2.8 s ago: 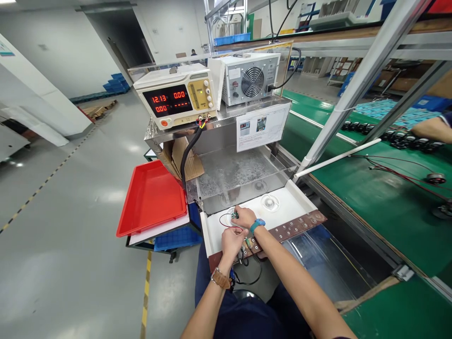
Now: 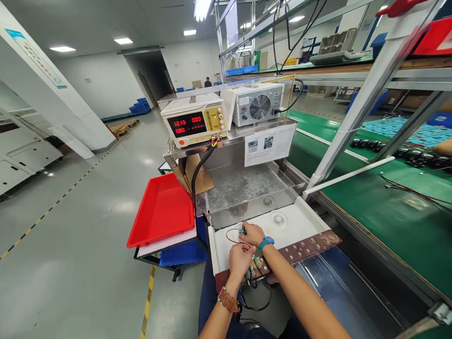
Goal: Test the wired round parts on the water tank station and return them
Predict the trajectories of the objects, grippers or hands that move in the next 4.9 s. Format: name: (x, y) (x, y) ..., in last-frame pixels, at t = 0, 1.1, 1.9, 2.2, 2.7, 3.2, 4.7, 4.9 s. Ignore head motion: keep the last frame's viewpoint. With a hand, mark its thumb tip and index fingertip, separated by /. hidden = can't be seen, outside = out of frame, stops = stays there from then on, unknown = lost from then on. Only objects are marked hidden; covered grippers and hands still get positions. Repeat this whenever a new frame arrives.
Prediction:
round part with red and black wire: (243, 230) (283, 212) outside outside outside hidden hidden hidden
round part with red and black wire: hidden outside outside outside outside (261, 234) (237, 234) (240, 233)
left hand: (255, 247)/(251, 252) (263, 243)/(254, 243) (317, 268)/(305, 259) (335, 299)/(320, 287) (343, 314)/(331, 300) (308, 304)/(311, 307) (281, 295)/(288, 308) (282, 297)/(288, 309)
right hand: (242, 236)/(244, 229) (272, 210)/(276, 208) outside outside outside (252, 246)/(256, 234) (246, 239)/(231, 230) (248, 230)/(238, 218)

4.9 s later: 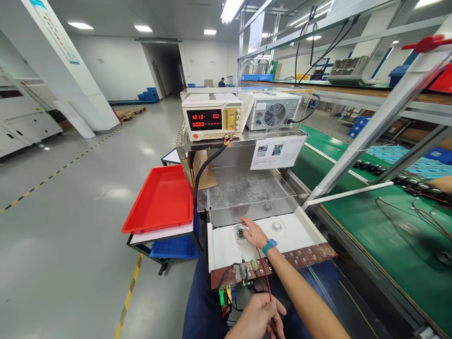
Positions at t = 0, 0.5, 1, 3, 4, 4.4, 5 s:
left hand: (280, 298)/(283, 311) (249, 255)/(253, 260) (248, 246)/(245, 251) unknown
right hand: (247, 231)/(239, 219) (241, 239)/(238, 230) stops

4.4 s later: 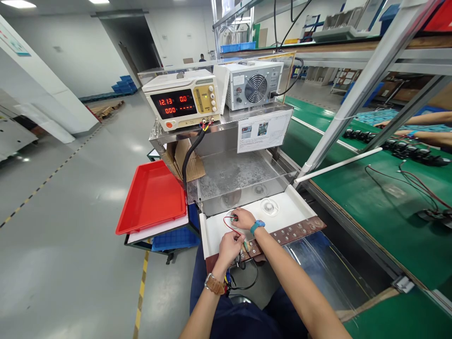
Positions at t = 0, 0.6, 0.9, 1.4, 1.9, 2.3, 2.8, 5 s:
round part with red and black wire: (234, 218) (234, 218) (234, 218) (234, 217) (234, 217) (234, 218) (234, 218) (443, 217)

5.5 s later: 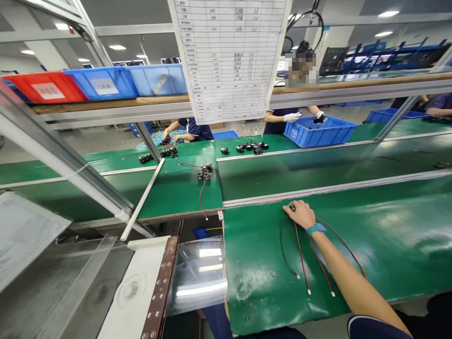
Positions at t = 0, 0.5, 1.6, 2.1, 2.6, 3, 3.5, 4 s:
round part with red and black wire: (292, 207) (234, 232) outside outside outside outside outside outside
right hand: (284, 207)/(289, 206) (226, 242)/(227, 232) outside outside outside outside outside outside

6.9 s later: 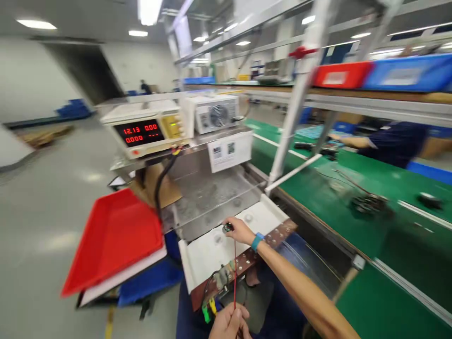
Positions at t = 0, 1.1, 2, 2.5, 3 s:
round part with red and black wire: (228, 227) (214, 239) stops
left hand: (240, 305)/(247, 316) (222, 255)/(229, 258) (228, 254)/(228, 254) stops
right hand: (226, 233)/(221, 226) (217, 245)/(211, 237) stops

